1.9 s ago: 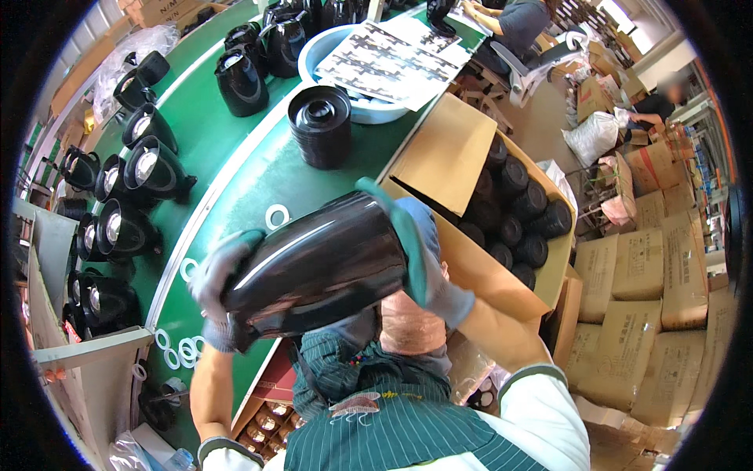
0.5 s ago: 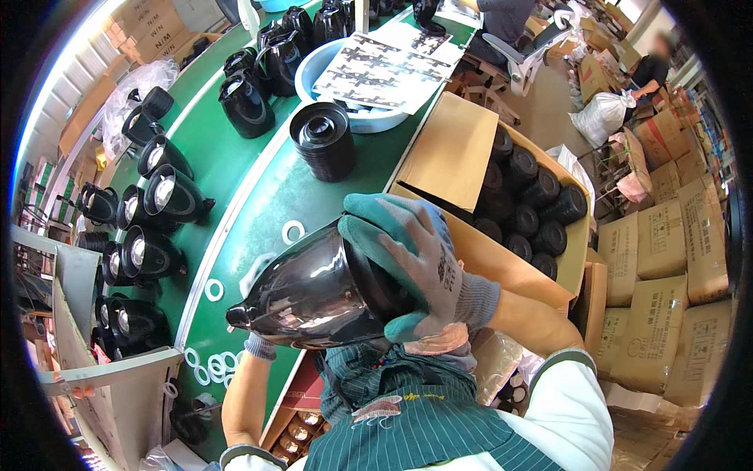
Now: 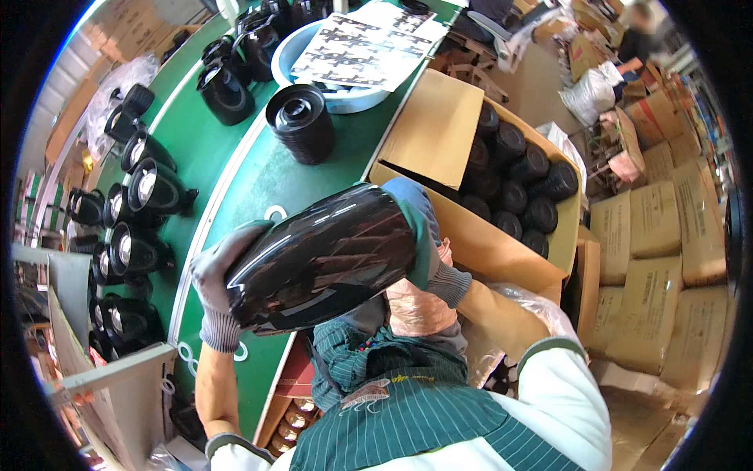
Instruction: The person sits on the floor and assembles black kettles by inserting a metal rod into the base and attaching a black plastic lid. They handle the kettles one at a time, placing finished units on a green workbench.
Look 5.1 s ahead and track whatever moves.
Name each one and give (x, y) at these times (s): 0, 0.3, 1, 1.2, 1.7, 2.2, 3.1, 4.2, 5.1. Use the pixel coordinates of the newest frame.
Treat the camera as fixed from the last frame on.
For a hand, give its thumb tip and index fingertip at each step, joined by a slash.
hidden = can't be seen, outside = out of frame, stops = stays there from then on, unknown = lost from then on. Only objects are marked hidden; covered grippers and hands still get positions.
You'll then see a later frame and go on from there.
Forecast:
black kettle: (324, 259) (381, 246) (345, 257) (333, 248) (281, 224) (197, 118) (198, 107) stops
black kettle: (147, 151) (147, 151) (147, 151) (147, 151) (147, 151) (147, 151) (128, 93) (290, 269) (289, 257)
round black plastic base lid: hidden hidden hidden hidden hidden hidden hidden (305, 91) (280, 166)
left hand: (264, 259)/(259, 229) (319, 306)/(304, 203) (253, 248)/(279, 231) (234, 252)/(242, 224) (251, 277)/(208, 215) (204, 115)/(177, 93) (124, 125)/(118, 108) (281, 280)/(269, 259) (300, 271)/(292, 249)
right hand: (428, 226)/(389, 199) (397, 224)/(375, 197) (403, 298)/(375, 181) (392, 271)/(385, 172) (348, 210)/(332, 201) (359, 190)/(329, 202) (303, 195)/(294, 160) (343, 322)/(339, 285) (299, 196)/(294, 147)

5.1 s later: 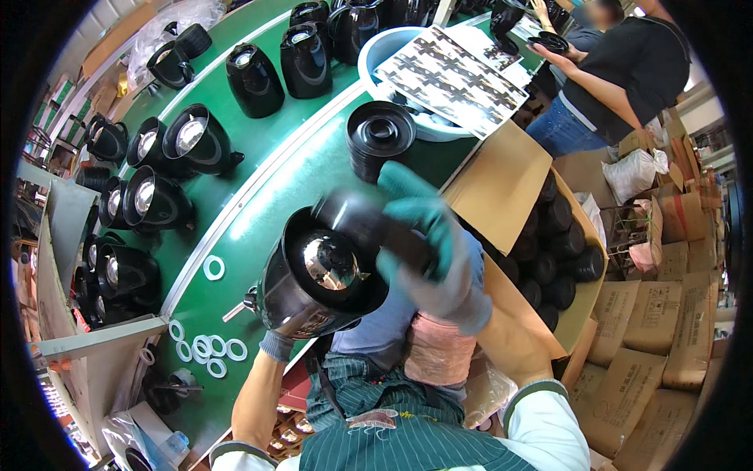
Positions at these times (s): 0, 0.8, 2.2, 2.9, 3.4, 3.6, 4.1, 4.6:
black kettle: (315, 277) (355, 318) (335, 303) (350, 312) (349, 319) (354, 324) (442, 323) (457, 315)
round black plastic base lid: (371, 230) (427, 347) (407, 328) (445, 312) (444, 318) (447, 316) hidden hidden
left hand: (324, 295)/(319, 267) (345, 321)/(366, 299) (287, 290)/(290, 275) (279, 296)/(275, 273) (292, 319)/(281, 286) (296, 322)/(293, 289) (399, 398)/(415, 323) (463, 413)/(457, 382)
right hand: (378, 264)/(389, 204) (425, 406)/(438, 333) (408, 356)/(417, 254) (446, 326)/(435, 246) (424, 363)/(433, 277) (418, 338)/(431, 277) (450, 298)/(447, 266) (467, 309)/(452, 279)

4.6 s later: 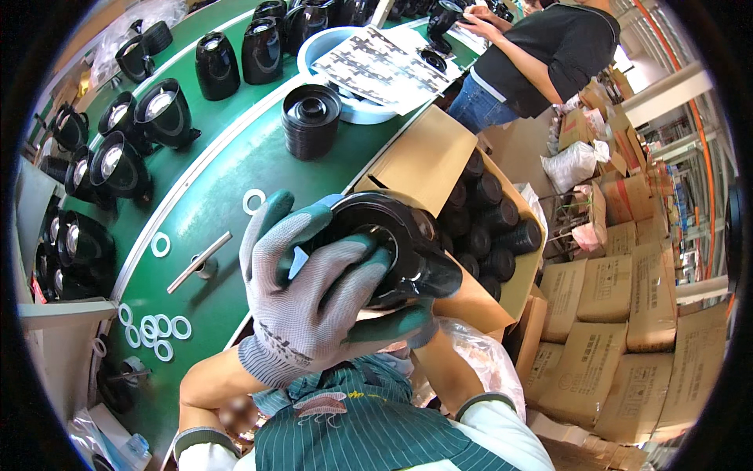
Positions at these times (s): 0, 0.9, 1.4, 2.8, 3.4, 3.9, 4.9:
black kettle: (382, 253) (379, 278) (381, 288) (359, 257) (383, 286) (351, 289) (347, 322)
metal T-handle wrench: (201, 264) (201, 264) (201, 264) (201, 264) (201, 264) (214, 239) (376, 276)
round black plastic base lid: hidden hidden hidden hidden (388, 259) (351, 279) (345, 321)
left hand: (393, 323)/(371, 263) (371, 344)/(350, 291) (362, 347)/(356, 300) (268, 229)/(247, 183) (292, 293)/(295, 276) (209, 258)/(197, 241) (338, 277)/(338, 275)
right hand: (393, 251)/(377, 228) (412, 260)/(386, 236) (419, 252)/(387, 231) (430, 247)/(408, 201) (391, 319)/(399, 243) (346, 336)/(381, 245) (419, 306)/(406, 332)

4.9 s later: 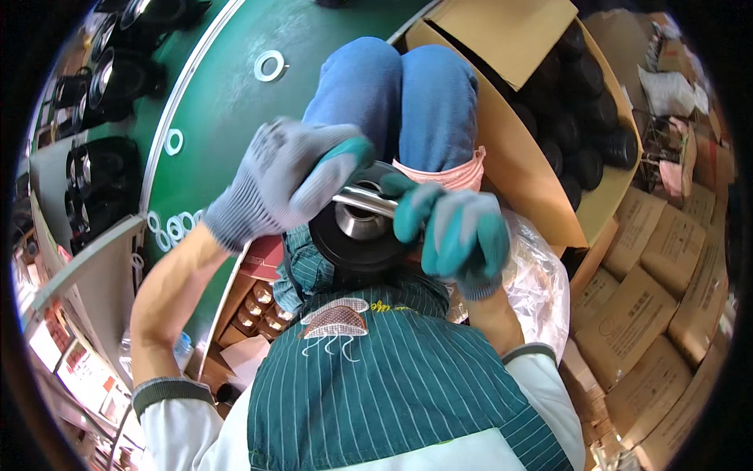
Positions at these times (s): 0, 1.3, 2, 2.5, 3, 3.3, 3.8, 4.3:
black kettle: (362, 235) (369, 218) (306, 113) outside outside stops
black kettle: (153, 12) (153, 12) (153, 12) (153, 12) (153, 12) (153, 12) outside (151, 48)
metal T-handle wrench: (362, 205) (219, 100) (202, 156) stops
round black plastic base lid: (360, 233) (363, 200) hidden hidden hidden hidden hidden hidden
left hand: (350, 165)/(359, 158) (200, 118)/(216, 114) (270, 216)/(227, 174) (209, 20)/outside outside outside (181, 5)/outside (147, 122)/(130, 74)
right hand: (478, 228)/(452, 260) (380, 279)/(387, 180) (420, 57)/(401, 39) (307, 40)/(283, 59) (310, 56)/(290, 65) (305, 53)/(291, 62) (291, 54)/(276, 63) (217, 82)/(152, 35)

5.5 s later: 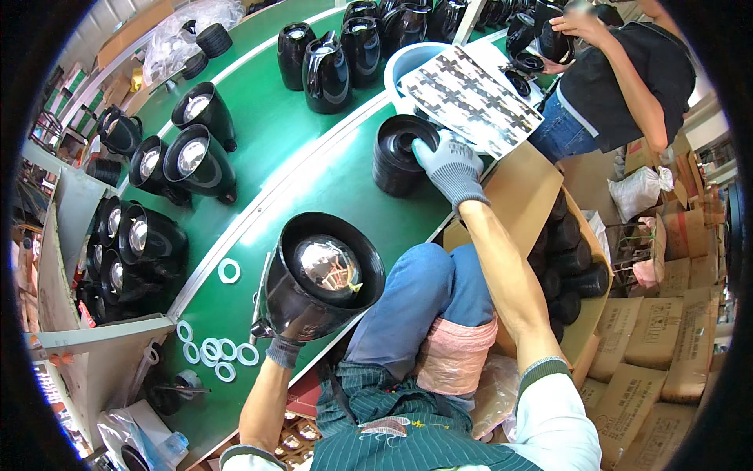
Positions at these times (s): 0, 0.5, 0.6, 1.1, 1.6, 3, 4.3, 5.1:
black kettle: (320, 277) (335, 282) (345, 298) (380, 331) (386, 334) (378, 327) (397, 329) (495, 362)
round black plastic base lid: (406, 141) (399, 255) (384, 272) (432, 330) (457, 313) (457, 323) (470, 310) hidden
left hand: (316, 300)/(320, 282) (341, 298)/(345, 272) (346, 308)/(350, 280) (372, 338)/(383, 309) (315, 323)/(304, 305) (316, 304)/(317, 283) (338, 326)/(330, 300) (457, 407)/(495, 343)
right hand: (417, 143)/(445, 140) (402, 287)/(431, 240) (396, 351)/(413, 285) (453, 398)/(464, 362) (472, 367)/(471, 258) (466, 340)/(460, 274) (482, 330)/(466, 286) (507, 316)/(491, 291)

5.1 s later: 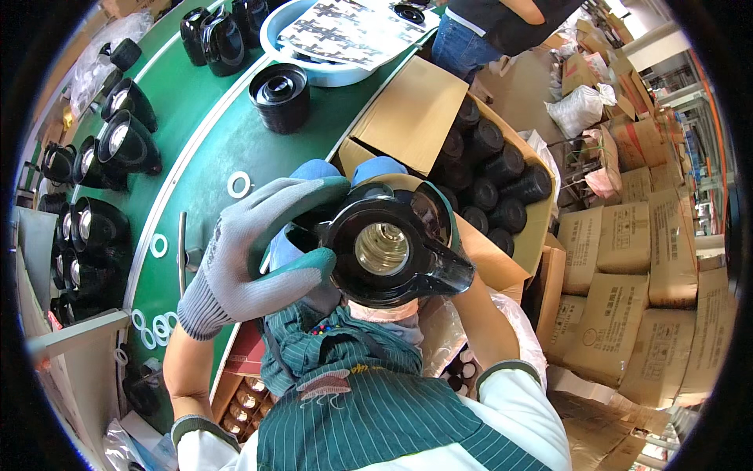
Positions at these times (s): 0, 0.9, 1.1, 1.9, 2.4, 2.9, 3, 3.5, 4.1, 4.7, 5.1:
black kettle: (388, 245) (380, 249) (378, 252) (362, 266) (334, 287) (336, 298) stops
metal T-handle wrench: (185, 258) (185, 258) (185, 258) (184, 252) (295, 222) (348, 255) (338, 265) (347, 271) (329, 272) (339, 239) (336, 256)
left hand: (313, 278)/(329, 187) (361, 326)/(341, 272) (390, 300)/(333, 253) (197, 259)/(167, 247) (271, 253)/(277, 205) (332, 268)/(325, 241) (310, 252)/(314, 245) (436, 213)/(419, 247) (345, 265)/(318, 253) (352, 284)/(319, 236) (326, 292)/(333, 228)
right hand: (404, 203)/(381, 181) (388, 237)/(363, 205) (385, 239)/(360, 206) (373, 259)/(362, 201) (403, 212)/(366, 194) (395, 212)/(365, 202) (408, 251)/(380, 255) (298, 373)/(299, 348) (445, 189)/(392, 176) (351, 194)/(337, 206) (388, 227)/(364, 235)

